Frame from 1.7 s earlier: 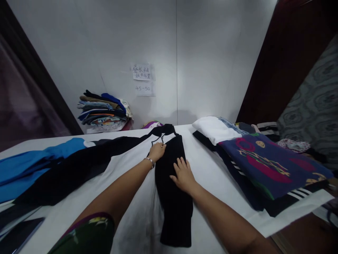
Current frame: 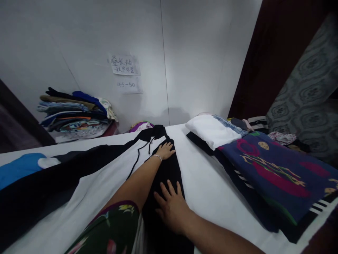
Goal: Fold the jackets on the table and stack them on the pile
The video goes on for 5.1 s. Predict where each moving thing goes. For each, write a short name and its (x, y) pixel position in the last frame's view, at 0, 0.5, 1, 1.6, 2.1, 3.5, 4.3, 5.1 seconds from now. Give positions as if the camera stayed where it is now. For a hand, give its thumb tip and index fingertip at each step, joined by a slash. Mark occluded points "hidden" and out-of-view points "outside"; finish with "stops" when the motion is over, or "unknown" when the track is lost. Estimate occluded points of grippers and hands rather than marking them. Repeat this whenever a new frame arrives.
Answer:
white hooded jacket with black sleeves: (132, 189) (131, 198) (127, 216) (113, 238) (112, 238) (115, 232) (105, 249) (123, 220)
left hand: (175, 150)/(174, 145) (170, 153)/(166, 149) (155, 178)/(154, 170) (148, 245)/(147, 250) outside outside outside outside

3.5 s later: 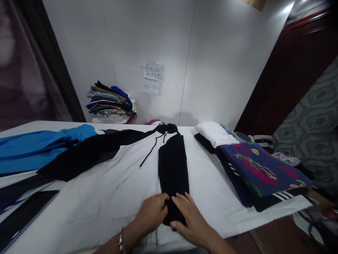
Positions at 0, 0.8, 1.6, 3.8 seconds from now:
left hand: (163, 206)/(169, 201) (178, 233)/(181, 216) (69, 165)/(61, 159) (139, 194)/(145, 187)
right hand: (173, 227)/(171, 198) (185, 193)/(185, 179) (168, 207)/(168, 190) (169, 100)/(167, 100)

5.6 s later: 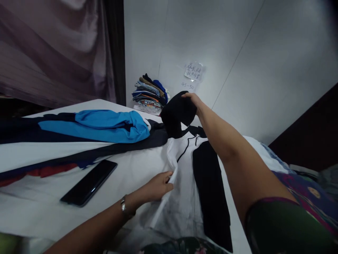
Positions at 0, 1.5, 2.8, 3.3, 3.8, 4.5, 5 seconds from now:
white hooded jacket with black sleeves: (187, 180) (195, 181) (192, 175) (190, 174) (188, 170) (192, 175) (194, 177)
left hand: (175, 186)/(180, 181) (181, 175)/(182, 161) (173, 173)/(170, 166) (169, 180)/(167, 180) (170, 180)/(168, 180) (170, 181)/(168, 180) (177, 177)/(172, 178)
right hand: (183, 97)/(180, 98) (185, 146)/(182, 145) (189, 134)/(191, 134) (186, 134)/(189, 136) unknown

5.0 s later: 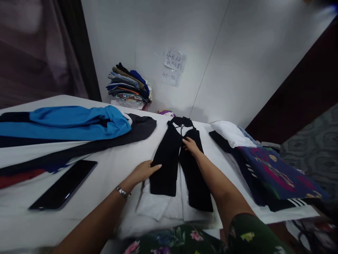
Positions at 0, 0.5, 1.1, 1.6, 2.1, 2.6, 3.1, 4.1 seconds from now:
left hand: (161, 165)/(158, 168) (165, 199)/(167, 186) (158, 199)/(163, 200) (159, 210)/(165, 199) (159, 217)/(165, 197) (160, 210)/(164, 199) (161, 203)/(164, 200) (164, 210)/(168, 203)
right hand: (183, 140)/(186, 137) (185, 137)/(182, 141) (182, 141)/(182, 142) (175, 150)/(175, 144) (199, 183)/(194, 174) (194, 215)/(190, 193) (196, 207)/(188, 202) (193, 220)/(185, 200)

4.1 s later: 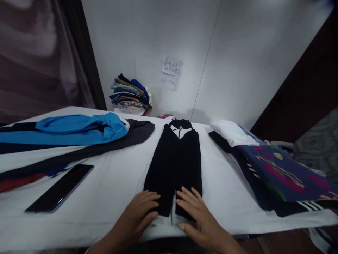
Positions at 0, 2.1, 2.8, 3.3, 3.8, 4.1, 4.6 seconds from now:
white hooded jacket with black sleeves: (175, 167) (148, 175) (138, 179) (135, 179) (149, 172) (149, 172) (153, 172)
left hand: (154, 212)/(159, 205) (95, 187)/(103, 175) unknown
right hand: (183, 223)/(176, 201) (188, 134)/(188, 135) (205, 146)/(206, 149) (216, 131)/(217, 130) (241, 142)/(240, 140) (245, 139)/(245, 138) (247, 141)/(250, 137)

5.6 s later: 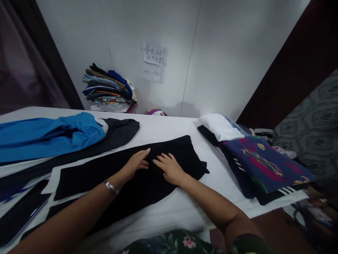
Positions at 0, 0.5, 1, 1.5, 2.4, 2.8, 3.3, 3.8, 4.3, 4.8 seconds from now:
white hooded jacket with black sleeves: (135, 183) (135, 182) (133, 181) (133, 181) (141, 179) (166, 176) (161, 177) (162, 176) (156, 173) (156, 174)
left hand: (152, 152)/(152, 154) (150, 162)/(149, 156) (164, 160)/(161, 150) (163, 162)/(159, 153) (167, 160)/(164, 149) (184, 170)/(181, 157) (109, 173)/(99, 168) (113, 170)/(103, 171) (105, 169)/(98, 161) (105, 172)/(98, 167)
right hand: (165, 172)/(152, 159) (180, 167)/(181, 156) (173, 147)/(176, 139) (174, 148)/(176, 142) (194, 148)/(193, 149) (208, 154)/(207, 154) (185, 156)/(183, 145) (162, 173)/(161, 160) (158, 173)/(158, 158) (154, 172)/(156, 158)

